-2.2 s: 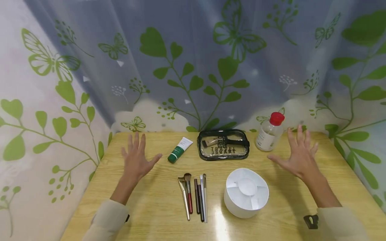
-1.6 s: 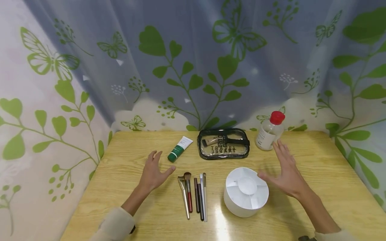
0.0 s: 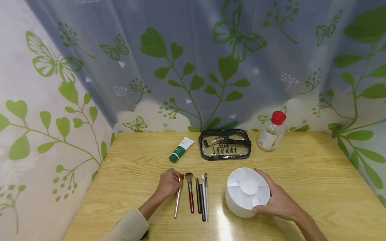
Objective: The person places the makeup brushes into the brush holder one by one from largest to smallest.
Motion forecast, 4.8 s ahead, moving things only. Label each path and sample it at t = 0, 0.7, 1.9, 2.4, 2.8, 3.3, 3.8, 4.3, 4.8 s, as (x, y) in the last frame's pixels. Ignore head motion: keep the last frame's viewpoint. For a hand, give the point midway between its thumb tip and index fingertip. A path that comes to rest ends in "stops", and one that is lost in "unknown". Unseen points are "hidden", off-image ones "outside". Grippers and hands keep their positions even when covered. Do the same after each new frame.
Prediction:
gold flat makeup brush: (179, 195) (188, 177) (222, 160) (231, 164) (234, 171) (236, 176) (244, 175) stops
left hand: (181, 177) (190, 160) (216, 146) (224, 150) (229, 158) (234, 165) (234, 164) (210, 159) (192, 169)

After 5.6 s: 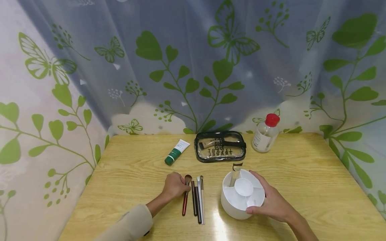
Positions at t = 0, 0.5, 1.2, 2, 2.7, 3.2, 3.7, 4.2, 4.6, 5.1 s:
red-handled round makeup brush: (186, 195) (181, 190) (199, 175) (220, 169) (225, 181) (227, 183) (227, 183) (227, 183) (228, 179) (228, 179)
left hand: (187, 185) (186, 179) (199, 163) (217, 159) (223, 169) (225, 177) (226, 176) (226, 176) (220, 174) (197, 174)

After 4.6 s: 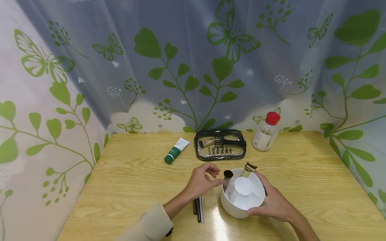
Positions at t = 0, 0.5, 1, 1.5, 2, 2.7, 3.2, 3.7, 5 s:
dark brown slim makeup brush: (195, 205) (195, 205) (194, 197) (189, 198) (183, 197) (198, 188) (219, 179) (227, 186) (230, 198)
left hand: (220, 173) (197, 173) (193, 182) (190, 184) (185, 183) (199, 173) (213, 164) (222, 169) (229, 189)

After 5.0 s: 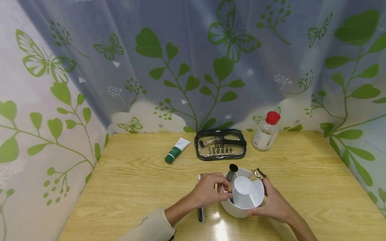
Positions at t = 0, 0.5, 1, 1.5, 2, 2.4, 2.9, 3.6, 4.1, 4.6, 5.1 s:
black slim makeup brush: (200, 214) (200, 214) (200, 214) (200, 214) (199, 203) (193, 204) (189, 200) (207, 190) (221, 189) (231, 190) (233, 196)
left hand: (230, 189) (225, 186) (205, 173) (197, 180) (197, 184) (196, 186) (193, 182) (207, 169) (217, 169) (224, 173) (229, 182)

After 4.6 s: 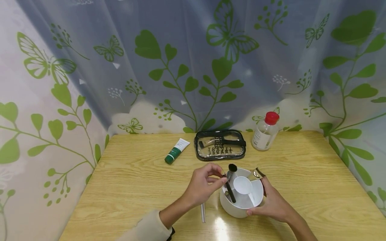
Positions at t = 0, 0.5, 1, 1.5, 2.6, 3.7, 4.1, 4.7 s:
black slim makeup brush: (229, 189) (232, 195) (232, 199) (226, 193) stops
white slim makeup brush: (203, 212) (203, 212) (203, 212) (203, 212) (203, 212) (193, 196) (192, 197) (199, 187)
left hand: (223, 173) (228, 182) (230, 190) (230, 192) (203, 176) (195, 182) (196, 183) (202, 170)

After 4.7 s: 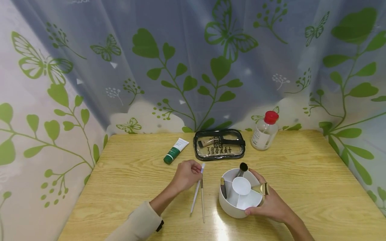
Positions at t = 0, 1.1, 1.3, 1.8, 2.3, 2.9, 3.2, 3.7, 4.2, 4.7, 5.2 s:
white slim makeup brush: (197, 188) (228, 178) (231, 183) (237, 193) (241, 201) (239, 204) stops
thin silver-beige makeup brush: (203, 197) (203, 197) (203, 197) (203, 197) (203, 197) (203, 197) (203, 197) (203, 197) (203, 197) (201, 198) (194, 198)
left hand: (201, 170) (222, 164) (225, 168) (233, 181) (237, 196) (236, 203) (231, 202) (208, 170) (202, 176) (200, 181) (198, 181)

